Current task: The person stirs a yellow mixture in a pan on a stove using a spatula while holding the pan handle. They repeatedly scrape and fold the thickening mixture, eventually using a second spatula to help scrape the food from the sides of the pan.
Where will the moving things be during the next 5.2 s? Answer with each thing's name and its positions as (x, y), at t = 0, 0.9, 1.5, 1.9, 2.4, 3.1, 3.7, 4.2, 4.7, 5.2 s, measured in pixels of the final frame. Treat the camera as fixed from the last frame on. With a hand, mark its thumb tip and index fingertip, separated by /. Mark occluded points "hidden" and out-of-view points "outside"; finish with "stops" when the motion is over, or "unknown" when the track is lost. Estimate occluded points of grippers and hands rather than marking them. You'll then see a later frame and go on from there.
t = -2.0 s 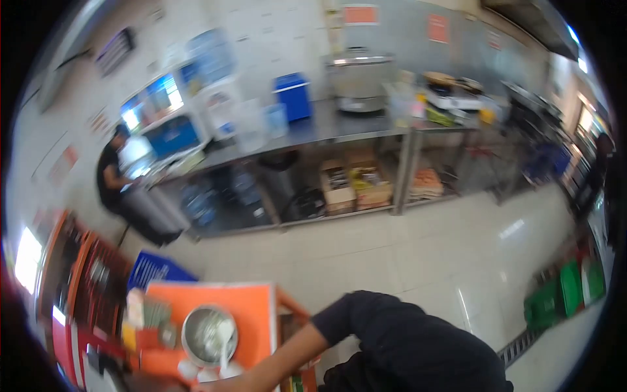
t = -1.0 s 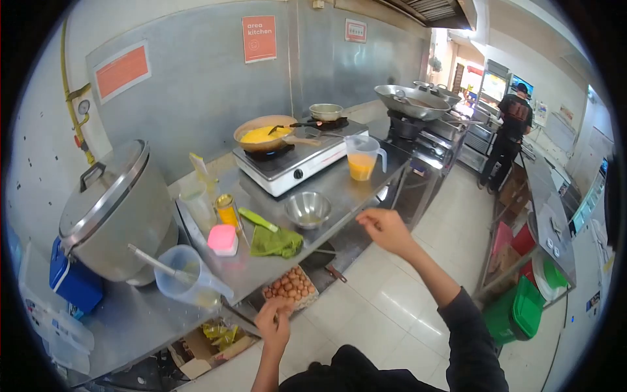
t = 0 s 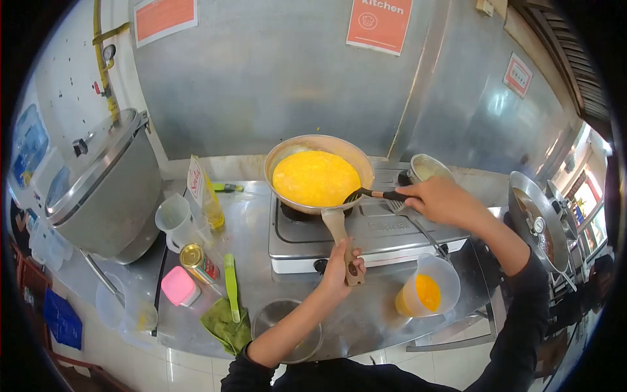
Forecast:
black slotted spatula: (373, 194) (326, 158) (370, 194) (344, 173) (327, 144) (358, 168) (341, 142) (347, 188) (309, 163) (369, 182)
right hand: (409, 203)/(400, 187) (341, 163)/(339, 160) (403, 197)/(392, 184) (366, 192)/(363, 184) (359, 137)/(347, 132) (391, 186)/(379, 173) (381, 139)/(364, 131) (393, 190)/(379, 180) (327, 177)/(322, 168) (407, 183)/(395, 173)

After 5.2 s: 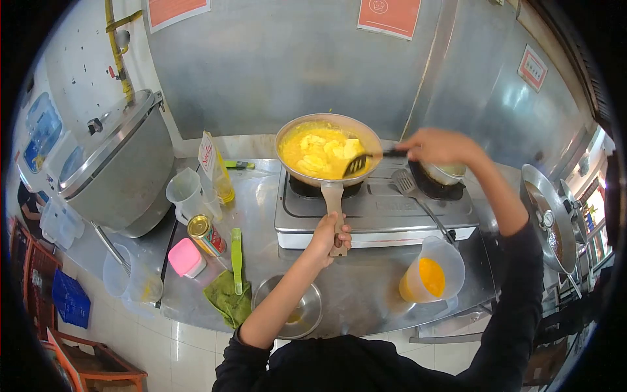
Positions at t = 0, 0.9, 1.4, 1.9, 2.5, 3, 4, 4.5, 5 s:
black slotted spatula: (372, 155) (340, 124) (344, 157) (339, 124) (321, 166) (311, 132) (357, 133) (330, 125) (357, 122)
right hand: (410, 157)/(399, 148) (365, 127)/(357, 121) (370, 176)/(363, 164) (366, 126)/(369, 129) (355, 176)/(365, 188) (320, 144)/(322, 141) (398, 142)/(385, 135) (377, 113)/(358, 113) (401, 102)/(379, 99)

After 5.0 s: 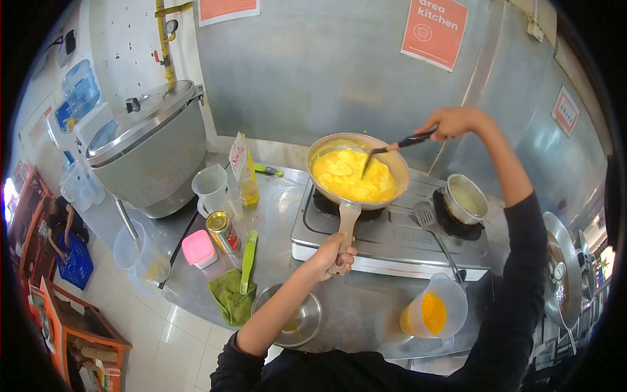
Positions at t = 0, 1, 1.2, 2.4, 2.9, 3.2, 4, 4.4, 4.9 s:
black slotted spatula: (387, 149) (357, 153) (378, 155) (395, 187) (360, 162) (387, 178) (372, 171) (358, 174) (368, 181)
right hand: (432, 135)/(412, 130) (378, 165)/(375, 162) (407, 159)/(404, 157) (428, 187)/(427, 185) (378, 181)/(377, 176) (407, 185)/(403, 179) (399, 176)/(393, 172) (388, 188)/(379, 179) (399, 186)/(386, 177)

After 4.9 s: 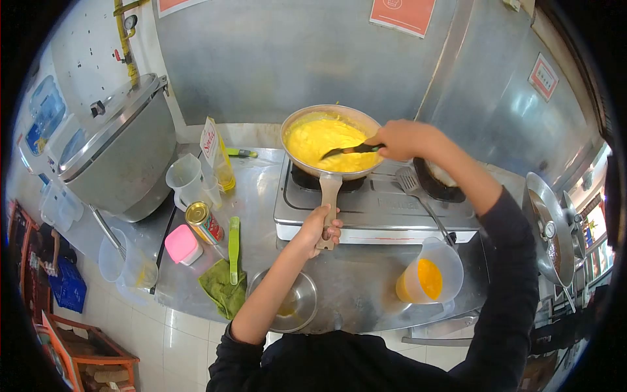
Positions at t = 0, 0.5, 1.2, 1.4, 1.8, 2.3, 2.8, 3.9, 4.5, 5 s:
black slotted spatula: (348, 150) (348, 152) (373, 151) (357, 140) (365, 122) (347, 142) (368, 115) (360, 142) (338, 114) (377, 151)
left hand: (330, 204)/(338, 211) (329, 204)/(338, 211) (328, 204)/(337, 211) (327, 204)/(336, 211) (328, 204)/(337, 211) (326, 204)/(335, 211) (324, 203)/(334, 210) (323, 202)/(332, 209) (323, 203)/(332, 209) (321, 233)/(328, 241)
right hand: (382, 152)/(366, 144) (386, 154)/(371, 146) (409, 150)/(392, 142) (393, 147)/(377, 140) (401, 125)/(389, 116) (382, 160)/(373, 149) (405, 116)/(394, 106) (370, 132)/(372, 127) (367, 118)/(358, 110) (416, 156)/(408, 143)

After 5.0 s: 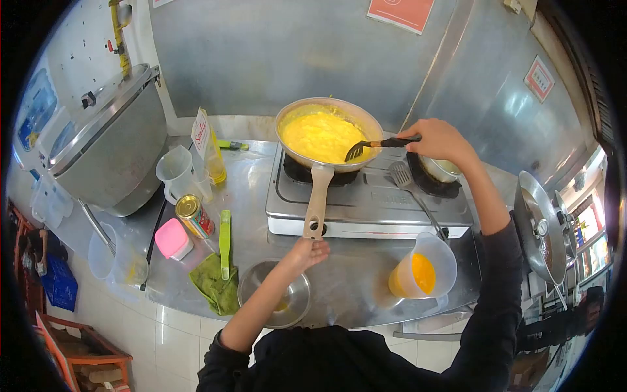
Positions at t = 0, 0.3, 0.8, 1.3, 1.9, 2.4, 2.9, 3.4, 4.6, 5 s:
black slotted spatula: (373, 144) (380, 146) (388, 149) (318, 137) (364, 115) (335, 135) (362, 140) (343, 125) (315, 121) (374, 115)
left hand: (314, 227)/(322, 235) (315, 227)/(328, 230) (315, 226)/(323, 239) (320, 195)/(328, 204) (315, 197)/(324, 208) (317, 205)/(325, 211) (324, 209)/(329, 216) stops
right hand: (413, 150)/(405, 137) (423, 159)/(416, 146) (434, 160)/(427, 147) (346, 145)/(345, 144) (396, 123)/(390, 113) (364, 148)/(361, 146) (393, 143)/(391, 141) (358, 136)/(358, 136) (337, 124)/(337, 121) (380, 100)/(379, 101)

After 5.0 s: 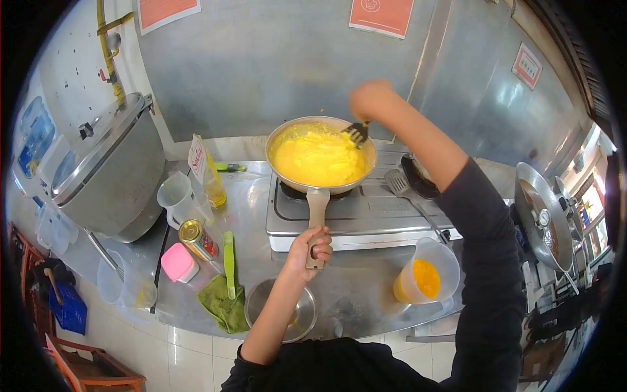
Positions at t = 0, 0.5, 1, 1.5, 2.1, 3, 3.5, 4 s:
black slotted spatula: (361, 129) (332, 133) (322, 135) (327, 128) (306, 129) (334, 151) (364, 151) (345, 144)
left hand: (319, 226)/(324, 230) (317, 227)/(322, 232) (316, 226)/(320, 230) (305, 218)/(320, 231) (308, 219)/(319, 235) (305, 220)/(315, 233) stops
right hand: (365, 114)/(364, 114) (338, 125)/(341, 124) (364, 128)/(362, 127) (345, 147)/(345, 147) (343, 118)/(335, 113) (351, 120)/(345, 124) (358, 132)/(356, 121) (318, 114)/(314, 115)

